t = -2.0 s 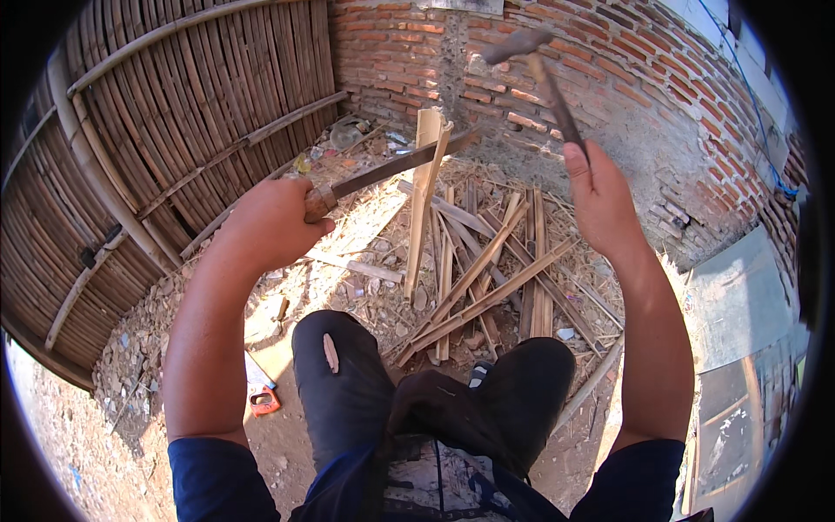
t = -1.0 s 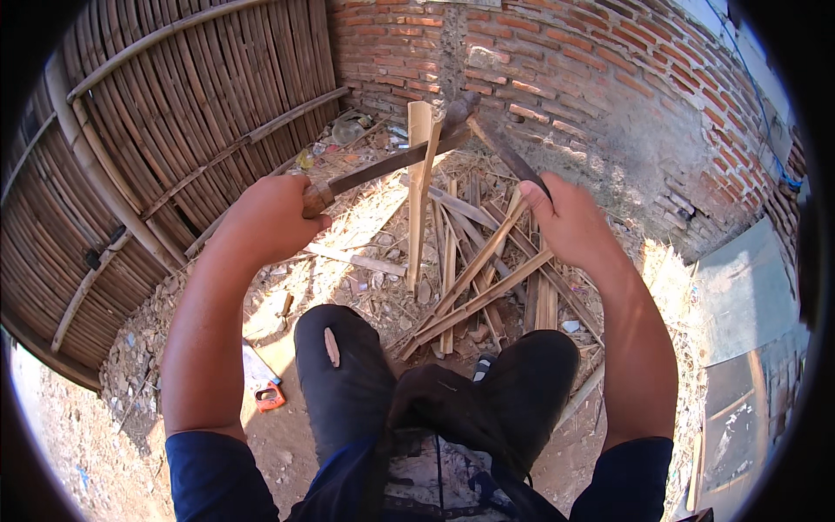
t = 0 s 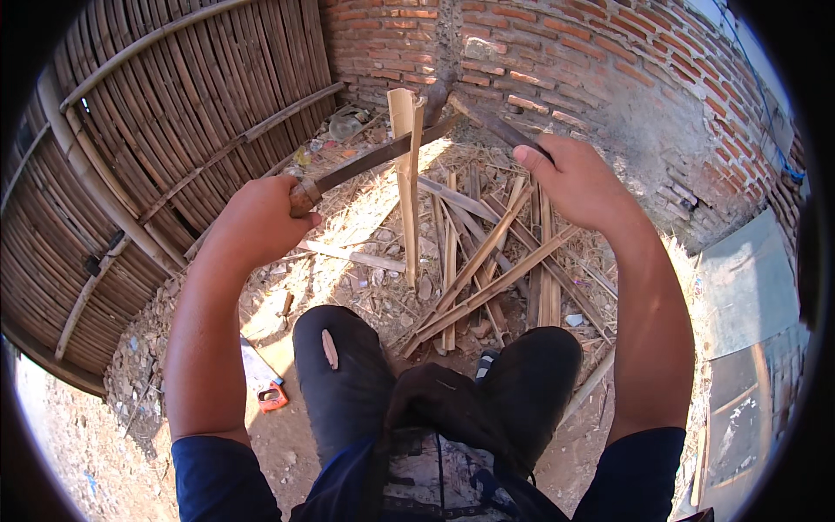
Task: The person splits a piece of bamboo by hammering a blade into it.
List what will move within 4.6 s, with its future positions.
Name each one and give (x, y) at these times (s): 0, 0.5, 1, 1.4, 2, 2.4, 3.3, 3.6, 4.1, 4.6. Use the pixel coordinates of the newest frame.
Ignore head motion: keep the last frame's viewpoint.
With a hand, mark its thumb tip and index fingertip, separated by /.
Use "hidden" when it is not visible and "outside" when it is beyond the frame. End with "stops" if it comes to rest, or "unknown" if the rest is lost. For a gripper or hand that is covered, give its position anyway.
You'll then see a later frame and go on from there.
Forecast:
hammer with dark wooden handle: (487, 120) (503, 103) (514, 90) (565, 135) (481, 160) (462, 178) (468, 168) (557, 74) (520, 98) (524, 89)
machete with wooden handle: (367, 161) (361, 168) (373, 177) (385, 182) (395, 165) (405, 177) (397, 177) (390, 178) (381, 170) (391, 178)
partly split bamboo piece: (407, 180) (405, 184) (413, 189) (428, 194) (422, 187) (429, 192) (420, 190) (417, 183) (411, 179) (419, 182)
left hand: (313, 223)/(290, 206) (310, 224)/(288, 207) (320, 235)/(296, 210) (344, 230)/(332, 198) (383, 207)/(348, 214) (388, 210)/(355, 216) (381, 219)/(350, 225) (375, 223)/(343, 231) (365, 221)/(330, 229) (372, 227)/(337, 234)
right hand: (521, 148)/(545, 163) (541, 129)/(558, 148) (542, 140)/(553, 169) (576, 187)/(560, 206) (516, 208)/(530, 208) (497, 211)/(514, 217) (504, 200)/(523, 203) (575, 137)/(580, 163) (552, 140)/(570, 162) (545, 133)/(562, 150)

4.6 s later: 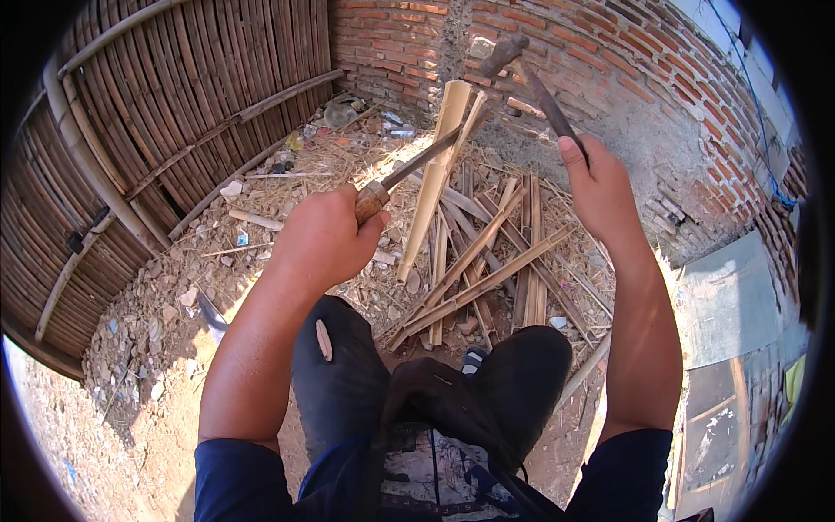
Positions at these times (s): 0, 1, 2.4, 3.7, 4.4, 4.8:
hammer with dark wooden handle: (544, 97) (573, 80) (553, 90) (496, 137) (552, 78) (513, 128)
machete with wooden handle: (406, 170) (399, 168) (395, 172) (387, 173) stops
partly split bamboo piece: (434, 176) (428, 177) (427, 176) (414, 178) stops
left hand: (383, 217)/(344, 222) (377, 217)/(340, 222) (371, 218)/(335, 221) (361, 219)/(327, 223) stops
right hand: (562, 141)/(573, 159) (578, 130)/(586, 151) (566, 136)/(578, 154) (521, 175)/(542, 191) (562, 128)/(570, 152) (534, 160)/(551, 177)

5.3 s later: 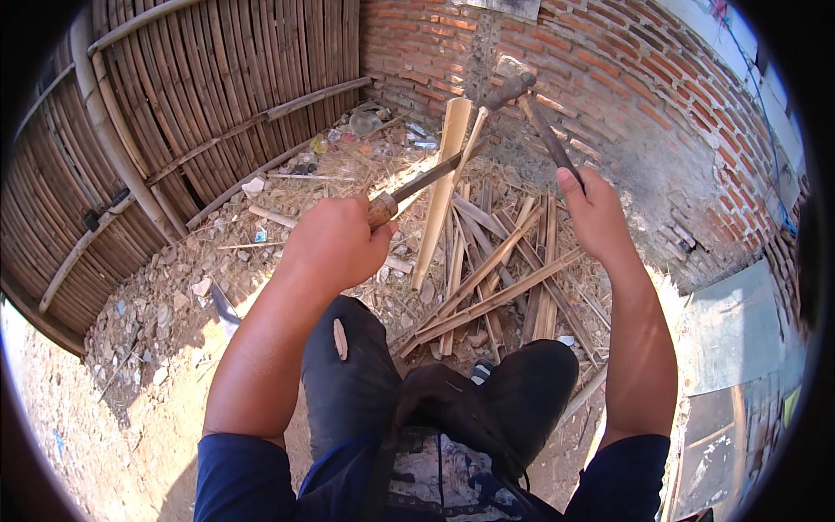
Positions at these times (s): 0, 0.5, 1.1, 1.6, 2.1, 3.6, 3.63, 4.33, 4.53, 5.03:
hammer with dark wooden handle: (545, 130) (530, 149) (570, 107) (540, 128) (539, 128) (512, 165) (520, 157) (547, 233) (555, 240) (563, 235)
machete with wooden handle: (414, 185) (415, 182) (424, 180) (423, 182) (416, 182) (416, 201) (415, 201) (418, 193) (398, 202) (392, 222)
partly split bamboo piece: (442, 188) (444, 188) (451, 186) (450, 187) (442, 186) (442, 187) (441, 187) (446, 179) (424, 187) (408, 205)
left hand: (389, 227)/(355, 230) (386, 223)/(356, 223) (397, 221)/(364, 220) (397, 222)/(364, 223) (392, 222)/(360, 223) (392, 239)/(362, 241) (392, 240)/(362, 242) (385, 238)/(357, 230) (373, 252)/(344, 243) (365, 267)/(341, 254)
right hand: (559, 171)/(569, 186) (549, 182)/(558, 198) (586, 149)/(591, 172) (565, 160)/(577, 182) (561, 163)/(569, 184) (528, 189)/(541, 206) (535, 184)/(546, 202) (541, 248)/(530, 265) (545, 258)/(536, 275) (547, 260)/(543, 273)

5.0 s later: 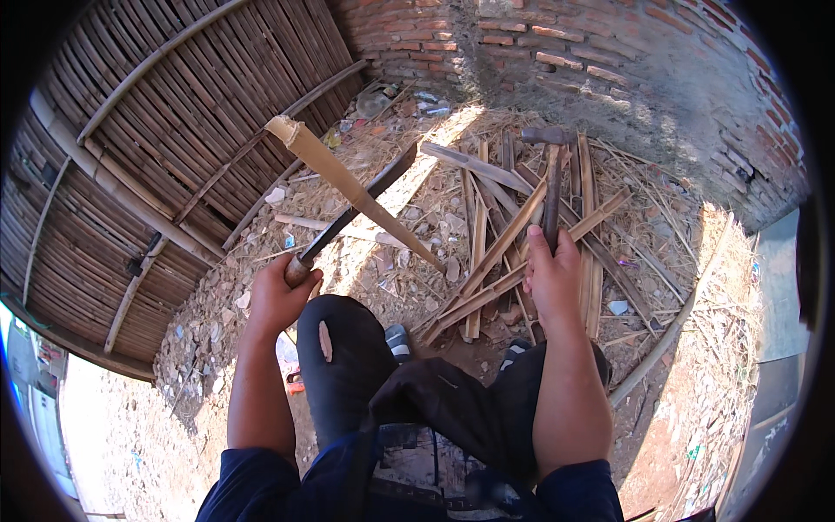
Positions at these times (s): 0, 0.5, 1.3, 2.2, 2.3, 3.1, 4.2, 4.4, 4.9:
hammer with dark wooden handle: (552, 189) (517, 178) (560, 168) (457, 230) (470, 194) (501, 106) (498, 134) (454, 213) (493, 142)
machete with wooden handle: (343, 219) (366, 197) (376, 207) (360, 197) (355, 200) (364, 209) (364, 218) (362, 212) (371, 214)
partly split bamboo piece: (357, 196) (404, 166) (412, 171) (388, 162) (384, 163) (391, 169) (382, 170) (376, 167) (388, 167)
left hand: (319, 274)/(299, 264) (325, 243)/(298, 239) (332, 253)/(306, 254) (322, 244)/(300, 244) (320, 246)/(299, 245) (328, 256)/(310, 253) (330, 260)/(314, 258) (328, 259)/(313, 257) (337, 260)/(323, 256)
right hand: (534, 228)/(535, 244) (536, 234)/(533, 231) (569, 252)/(563, 235) (500, 260)/(501, 252) (518, 250)/(515, 227) (516, 207)/(522, 172) (501, 235)/(514, 193) (480, 255)/(489, 232) (501, 224)/(511, 181)

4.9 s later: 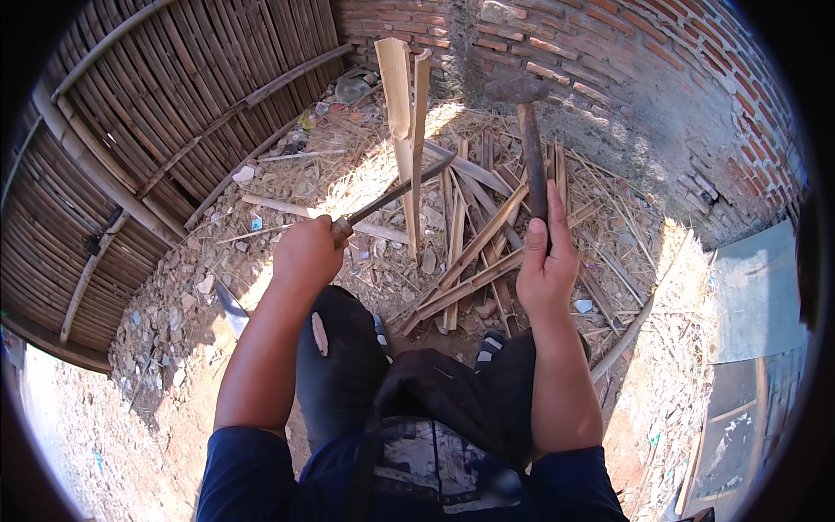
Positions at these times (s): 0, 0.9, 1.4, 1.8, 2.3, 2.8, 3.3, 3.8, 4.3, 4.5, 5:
hammer with dark wooden handle: (532, 150) (480, 207) (447, 264) (511, 138) (465, 196) (452, 228) (473, 197) (467, 204) (499, 196) (531, 182) (526, 181)
machete with wooden handle: (384, 200) (381, 202) (370, 196) (381, 202) (374, 201) (377, 203) (383, 204) (385, 204) (404, 202) stops
partly split bamboo piece: (407, 154) (398, 152) (385, 144) (398, 148) (388, 144) (391, 145) (397, 145) (404, 144) (428, 145) (442, 147) (439, 144)
left hand: (343, 244)/(327, 240) (340, 246)/(326, 241) (335, 240)/(324, 235) (342, 246)/(328, 241) (334, 243)/(324, 240) (340, 242)/(328, 240) (346, 245)/(331, 239) (348, 239)/(332, 232) (372, 241)/(350, 232) (379, 241)/(358, 231) (373, 242)/(358, 233)
right hand: (531, 223)/(542, 187) (501, 241)/(501, 230) (471, 271)/(473, 269) (517, 212)/(519, 200) (491, 239)/(494, 225) (485, 251)/(486, 243) (493, 234)/(497, 218) (486, 239)/(489, 227) (519, 231)/(521, 217) (527, 228)/(538, 200) (525, 226)/(516, 225)

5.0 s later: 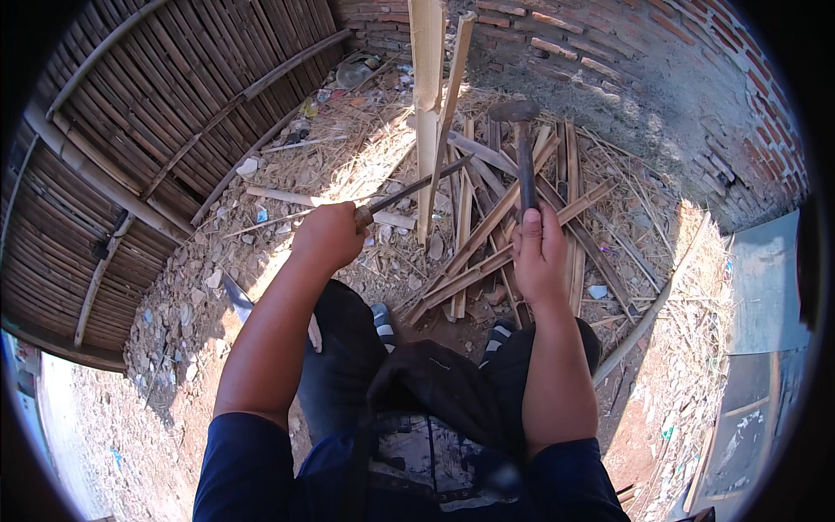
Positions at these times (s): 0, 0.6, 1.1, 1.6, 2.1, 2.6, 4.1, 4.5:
hammer with dark wooden handle: (524, 162) (497, 177) (500, 164) (493, 169) (480, 178) (474, 175) (503, 155) (499, 166)
machete with wooden handle: (401, 193) (400, 198) (396, 199) (394, 201) (390, 198) (393, 203) (417, 198) (412, 193)
partly split bamboo piece: (429, 127) (424, 131) (418, 128) (413, 128) (402, 123) (402, 124) (467, 120) (455, 114)
left hand: (364, 234)/(349, 225) (364, 236)/(348, 231) (359, 237)/(345, 230) (359, 240)/(345, 233) (356, 237)/(342, 230) (357, 239)/(346, 235) (388, 218)/(373, 221) (385, 223)/(371, 211)
right hand: (524, 212)/(516, 211) (504, 220)/(499, 222) (497, 213)/(494, 217) (494, 217)/(492, 221) (489, 213)/(490, 225) (481, 213)/(485, 221) (509, 193)/(507, 201) (505, 203)/(505, 212)

